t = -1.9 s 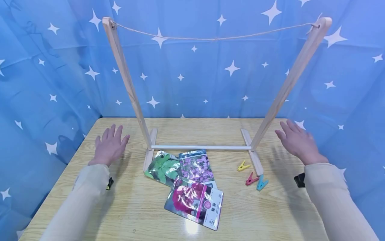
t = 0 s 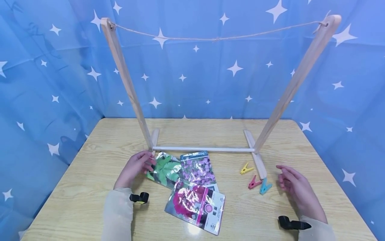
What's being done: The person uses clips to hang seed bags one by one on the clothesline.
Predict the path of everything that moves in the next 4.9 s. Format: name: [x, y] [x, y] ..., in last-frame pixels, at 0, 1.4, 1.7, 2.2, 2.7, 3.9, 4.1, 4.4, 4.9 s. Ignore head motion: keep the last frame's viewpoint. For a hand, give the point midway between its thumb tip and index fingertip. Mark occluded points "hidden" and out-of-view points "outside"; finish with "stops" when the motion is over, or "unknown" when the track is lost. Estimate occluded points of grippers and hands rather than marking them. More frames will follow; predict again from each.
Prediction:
magenta flower seed packet: [195, 206] [197, 207] [198, 209] [200, 209] [201, 209] [198, 208] [196, 206] [194, 204] [184, 187]
left hand: [157, 156] [186, 174] [188, 173] [191, 178] [191, 181] [188, 178] [187, 176] [186, 175] [173, 166]
right hand: [285, 168] [274, 178] [272, 179] [270, 183] [270, 185] [273, 187] stops

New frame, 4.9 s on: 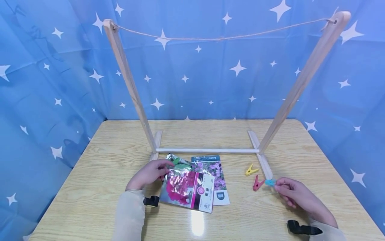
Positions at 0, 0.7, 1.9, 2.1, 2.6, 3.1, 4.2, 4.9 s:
magenta flower seed packet: [188, 189] [186, 187] [184, 182] [183, 178] [188, 162] [188, 160] [167, 136] [163, 128]
blue clothespin: [271, 183] [282, 176] [283, 174] [283, 175] [283, 174] [282, 172] [302, 162] [293, 151]
left hand: [176, 168] [174, 166] [169, 166] [167, 163] [166, 161] [165, 159] [144, 148] [140, 144]
right hand: [281, 189] [291, 184] [289, 181] [289, 182] [289, 181] [290, 179] [306, 169] [298, 158]

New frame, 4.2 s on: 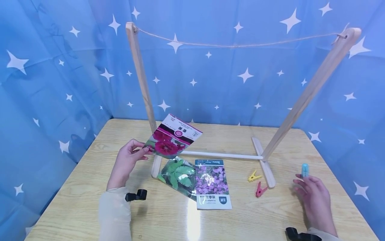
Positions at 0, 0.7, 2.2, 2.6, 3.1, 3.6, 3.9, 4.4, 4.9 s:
magenta flower seed packet: [173, 137] [170, 129] [177, 111] [181, 107] [183, 104] [183, 99] [179, 96] [177, 93] [175, 91]
blue clothespin: [305, 171] [297, 159] [286, 129] [278, 114] [268, 100] [255, 88] [251, 83] [237, 73] [222, 58]
left hand: [151, 148] [147, 144] [153, 131] [157, 128] [159, 126] [161, 122] [159, 121] [158, 119] [158, 117]
right hand: [309, 177] [302, 166] [298, 134] [292, 119] [281, 103] [271, 90] [266, 84] [254, 74] [238, 57]

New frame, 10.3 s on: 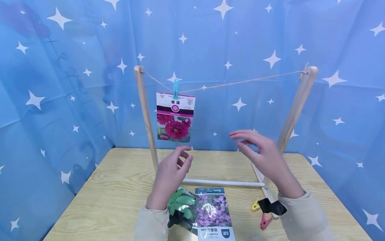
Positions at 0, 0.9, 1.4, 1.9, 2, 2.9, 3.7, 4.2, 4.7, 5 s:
left hand: [197, 154] [177, 158] [171, 163] [172, 173] [173, 175] [177, 177] [179, 179] [181, 182] stops
right hand: [239, 141] [253, 172] [258, 178] [260, 182] [261, 183] [263, 190] [261, 192] [259, 195] stops

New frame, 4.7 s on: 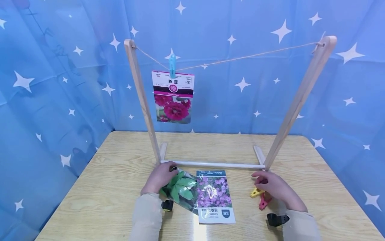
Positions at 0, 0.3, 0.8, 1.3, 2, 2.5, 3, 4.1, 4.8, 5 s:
green leaf seed packet: [182, 188] [182, 189] [182, 189] [183, 193] [180, 194] [179, 196] [178, 191] [186, 180] [192, 170] [192, 168]
purple flower seed packet: [214, 195] [214, 195] [214, 195] [217, 197] [213, 200] [213, 200] [212, 203] [217, 208] [219, 213] [219, 213]
yellow clothespin: [257, 192] [257, 191] [255, 189] [253, 189] [252, 186] [250, 182] stops
left hand: [182, 168] [182, 166] [181, 166] [181, 171] [177, 173] [177, 176] [176, 172] [176, 167] stops

